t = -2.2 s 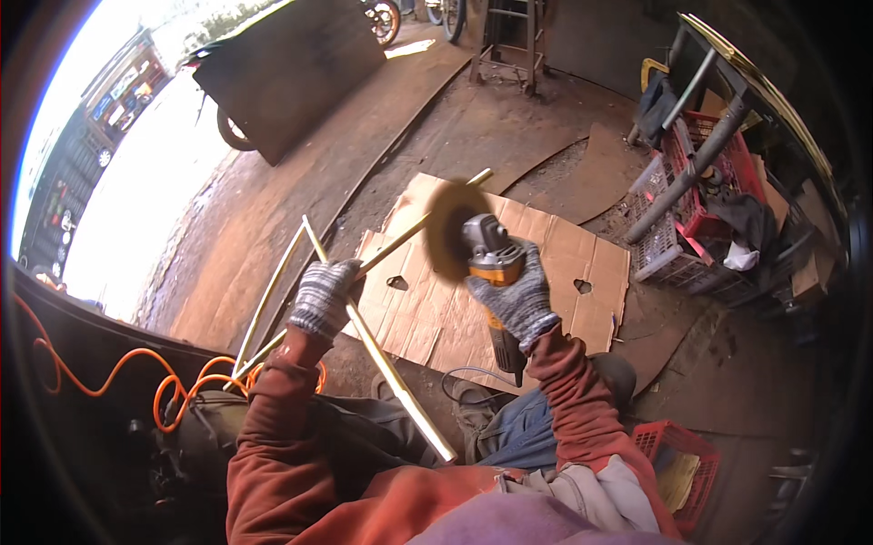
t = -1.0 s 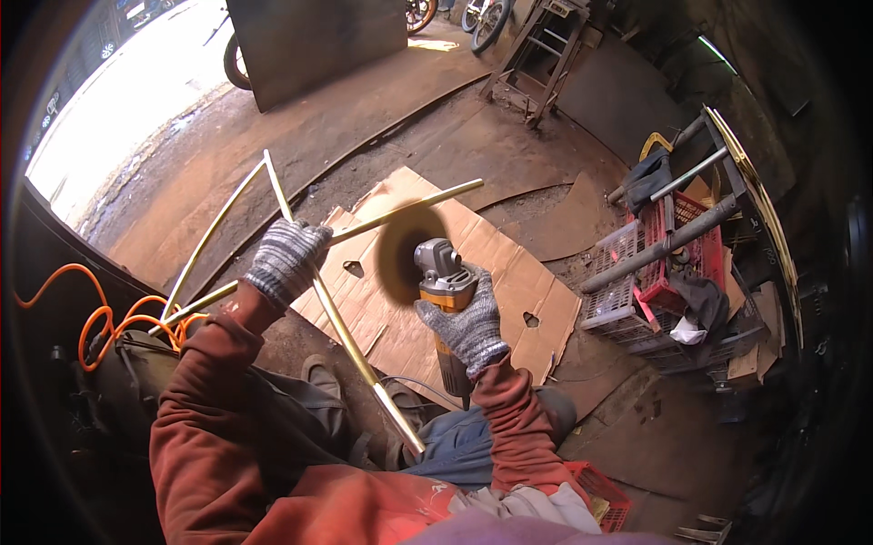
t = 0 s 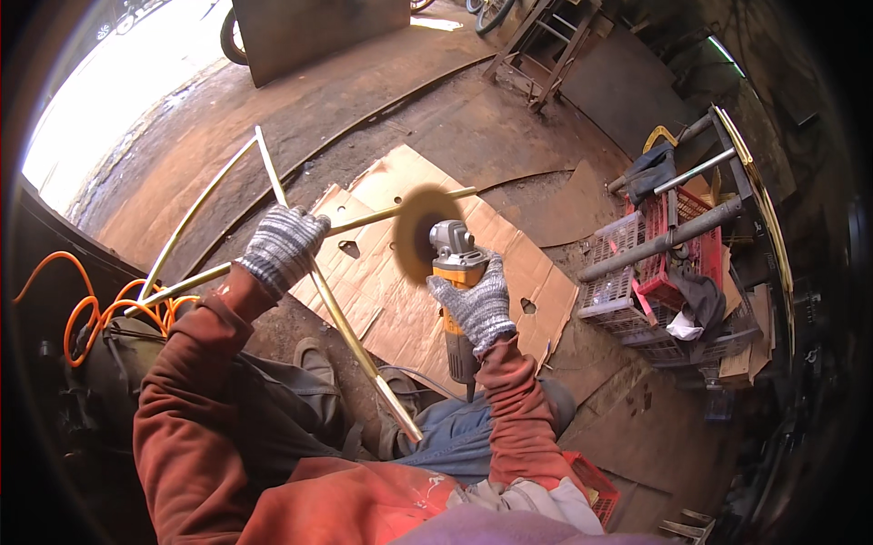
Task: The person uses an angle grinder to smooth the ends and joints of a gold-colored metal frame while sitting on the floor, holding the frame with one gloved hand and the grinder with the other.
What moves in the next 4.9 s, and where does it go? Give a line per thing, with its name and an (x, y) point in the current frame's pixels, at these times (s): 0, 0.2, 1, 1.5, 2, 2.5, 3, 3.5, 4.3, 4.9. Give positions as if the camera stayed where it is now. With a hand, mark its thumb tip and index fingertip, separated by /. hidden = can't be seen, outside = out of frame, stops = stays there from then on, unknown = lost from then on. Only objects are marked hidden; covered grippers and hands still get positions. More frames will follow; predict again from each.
gold metal tube frame: (300, 240) (302, 242) (302, 242) (308, 243) (302, 236) (310, 247) (315, 252) stops
yellow angle grinder: (458, 270) (475, 266) (467, 267) (459, 272) (466, 263) (460, 271) (475, 265) (509, 259) (460, 278) (485, 274)
left hand: (314, 235)/(311, 234) (315, 237)/(313, 237) (318, 239)/(319, 233) (330, 240)/(329, 231) (324, 240)/(325, 227) (325, 217)/(335, 224) (346, 251)/(351, 245) (345, 253)/(350, 245) (348, 260)/(353, 254) (346, 256)/(349, 255)
right hand: (431, 281)/(467, 255) (447, 272)/(483, 253) (437, 275)/(476, 248) (431, 280)/(473, 251) (435, 273)/(483, 241) (430, 283)/(478, 246) (436, 278)/(490, 238) (480, 258)/(522, 239) (424, 294)/(480, 247) (448, 281)/(504, 245)

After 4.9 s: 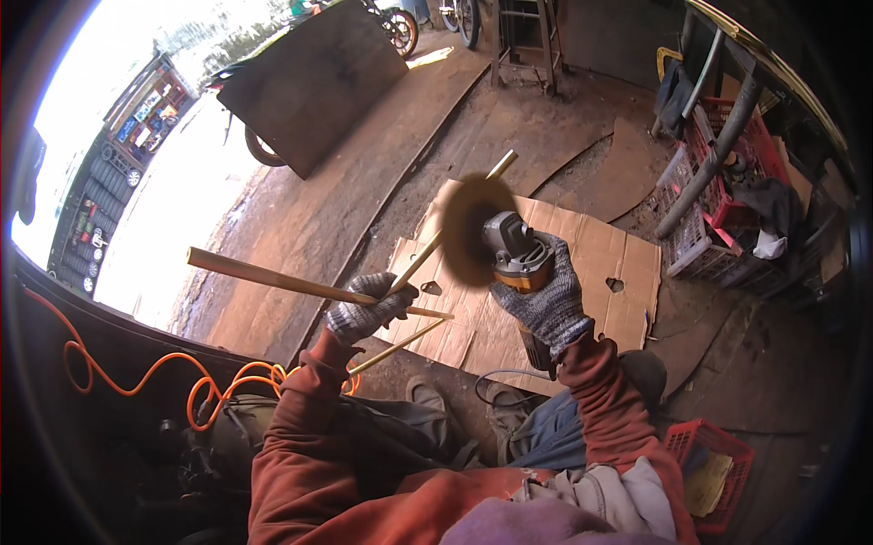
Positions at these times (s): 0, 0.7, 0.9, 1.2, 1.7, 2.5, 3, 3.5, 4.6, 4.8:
gold metal tube frame: (379, 302) (371, 299) (372, 301) (375, 297) (365, 295) (348, 256) (349, 241) (340, 258) stops
yellow angle grinder: (521, 270) (510, 272) (528, 260) (517, 268) (525, 259) (564, 247) (563, 256) (515, 268) (547, 246) (524, 261)
left hand: (407, 295)/(411, 293) (396, 290)/(405, 291) (396, 293)/(405, 293) (398, 289)/(405, 289) (394, 289)/(397, 284) (327, 243)/(363, 243) (373, 227)/(370, 232) (363, 249)/(350, 245) stops
right hand: (490, 288)/(529, 237) (480, 293)/(516, 238) (496, 275)/(530, 230) (486, 290)/(522, 238) (497, 278)/(533, 234) (536, 255)/(567, 222) (527, 268)/(568, 223) (484, 288)/(521, 234) (513, 264)/(554, 222) (495, 282)/(535, 232)

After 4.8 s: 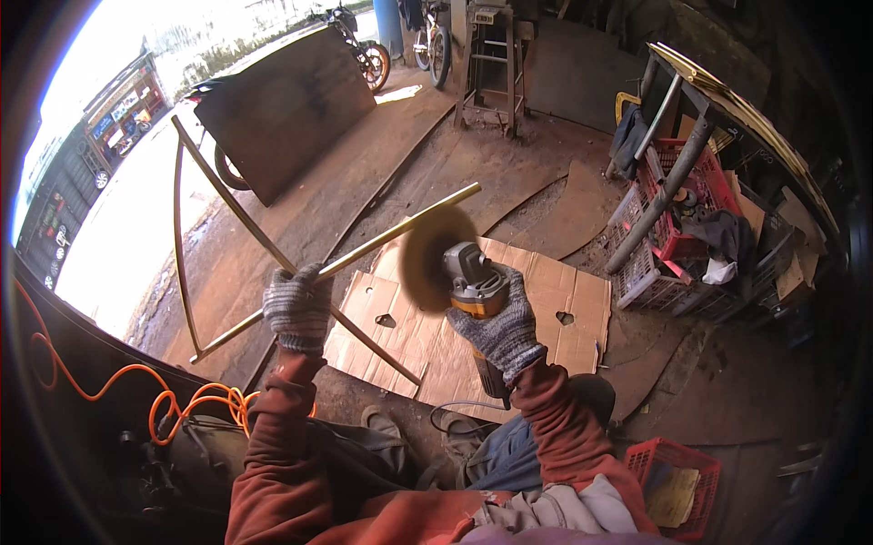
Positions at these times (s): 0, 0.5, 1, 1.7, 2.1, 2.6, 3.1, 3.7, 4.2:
gold metal tube frame: (307, 281) (307, 284) (312, 287) (284, 255) (376, 292) (394, 266) (391, 263) (354, 272) (380, 304)
yellow angle grinder: (477, 294) (495, 288) (456, 317) (555, 285) (518, 296) (531, 287) (502, 311) (405, 388) (402, 385)
left hand: (329, 277)/(317, 268) (332, 278)/(322, 270) (334, 282)/(326, 274) (300, 256)/(300, 249) (388, 298)/(386, 289) (409, 270)/(409, 262) (334, 135)/(341, 133) (245, 158)/(249, 155) (255, 222)/(253, 189)
right hand: (450, 313)/(488, 268) (466, 302)/(502, 266) (430, 337)/(461, 288) (535, 276)/(569, 255) (495, 293)/(521, 266) (505, 286)/(532, 267) (478, 314)/(496, 291) (386, 408)/(408, 365) (379, 404)/(395, 370)

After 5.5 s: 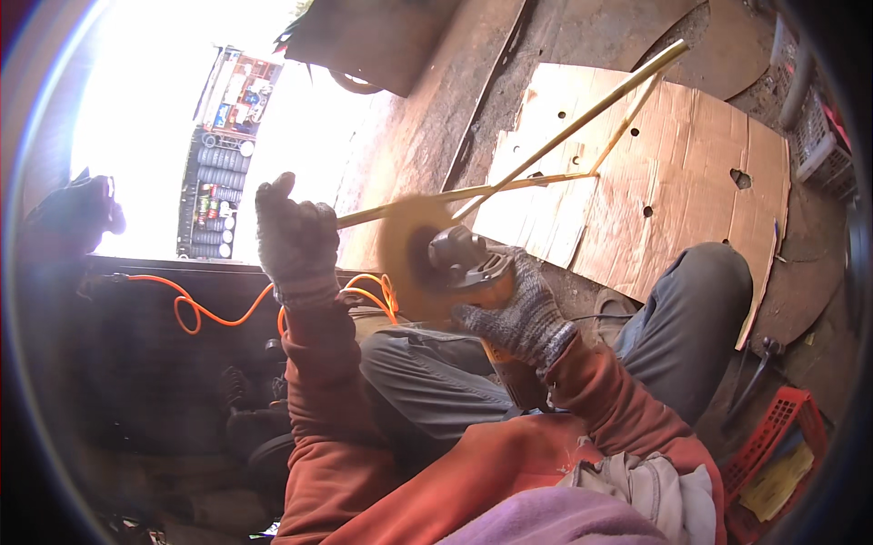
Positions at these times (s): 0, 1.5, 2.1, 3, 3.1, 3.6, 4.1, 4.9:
gold metal tube frame: (488, 189) (471, 189) (466, 182) (484, 169) (485, 172) (483, 176) (487, 169) (486, 187)
yellow angle grinder: (483, 286) (503, 265) (508, 260) (513, 248) (512, 249) (502, 255) (485, 263) (498, 262)
left hand: (273, 194)/(291, 179) (276, 196)/(303, 187) (265, 180)/(289, 164) (259, 171)/(289, 140) (262, 174)/(290, 145) (265, 180)/(290, 158) (270, 159)/(295, 138) (275, 200)/(294, 183)
right hand: (456, 311)/(481, 254) (475, 286)/(504, 247) (481, 281)/(508, 243) (487, 267)/(514, 234) (484, 266)/(515, 237) (473, 276)/(500, 242) (450, 289)/(485, 246) (473, 272)/(500, 250)

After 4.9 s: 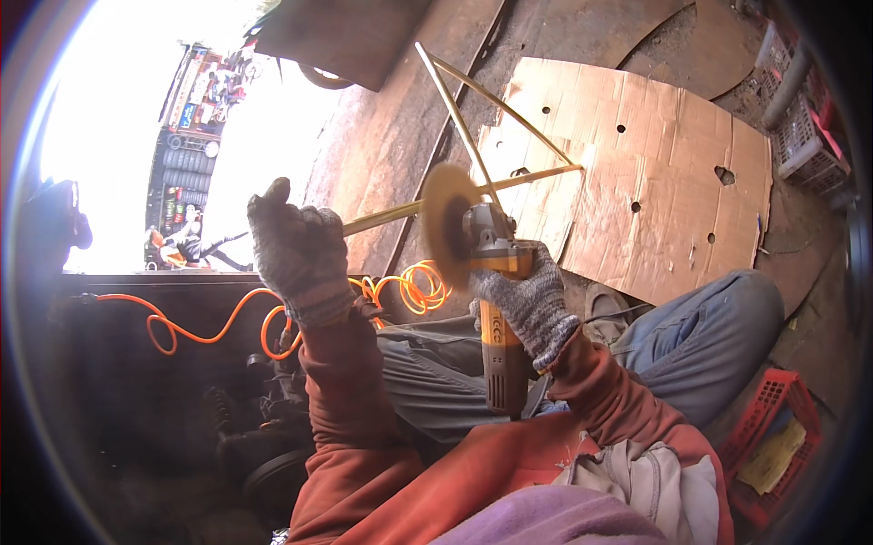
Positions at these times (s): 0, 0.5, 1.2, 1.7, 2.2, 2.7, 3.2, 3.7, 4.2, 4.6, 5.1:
gold metal tube frame: (491, 187) (494, 186) (501, 182) (504, 177) (501, 176) (491, 174) (502, 175) (504, 172) (500, 175) (500, 179) (507, 179)
yellow angle grinder: (499, 264) (486, 281) (497, 276) (522, 259) (515, 260) (478, 274) (503, 261) (495, 267) (513, 257) (503, 270) (516, 260)
left hand: (256, 204)/(277, 185) (253, 214)/(279, 186) (301, 210)/(295, 191) (311, 207)/(288, 184) (258, 193)/(278, 162) (267, 158)/(285, 149) (278, 163)/(284, 165) (279, 171)/(291, 154) (260, 188)/(290, 169) (265, 201)/(291, 189) (284, 205)/(304, 205)
right hand: (475, 276)/(500, 251) (459, 300)/(486, 262) (473, 295)/(496, 258) (497, 274)/(519, 250) (487, 278)/(510, 247) (445, 292)/(473, 259) (479, 272)/(502, 249) (469, 281)/(495, 254) (493, 267)/(510, 247) (476, 287)/(497, 261) (492, 275)/(510, 257)

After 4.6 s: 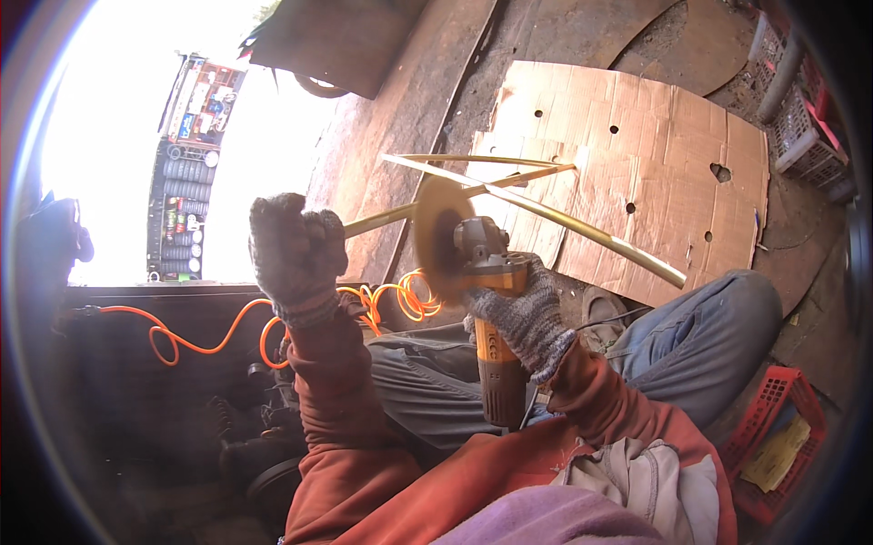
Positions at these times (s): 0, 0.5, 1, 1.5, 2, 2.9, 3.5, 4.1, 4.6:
gold metal tube frame: (487, 188) (493, 188) (501, 188) (499, 178) (491, 173) (495, 168) (480, 132) (470, 170) (489, 181)
yellow angle grinder: (494, 278) (507, 267) (511, 266) (507, 260) (503, 256) (479, 272) (545, 240) (466, 283) (492, 267)
left hand: (258, 216)/(282, 204) (275, 220)/(294, 220) (286, 223)/(302, 228) (263, 175)/(282, 162) (254, 172)/(281, 156) (245, 166)/(279, 142) (263, 71)/(298, 53) (266, 168)/(291, 152) (261, 209)/(293, 190)
right hand: (468, 295)/(488, 268) (483, 283)/(502, 264) (485, 281)/(504, 261) (480, 274)/(502, 251) (481, 269)/(504, 248) (449, 295)/(479, 250) (512, 251)/(538, 218) (446, 295)/(469, 266) (469, 281)/(485, 259)

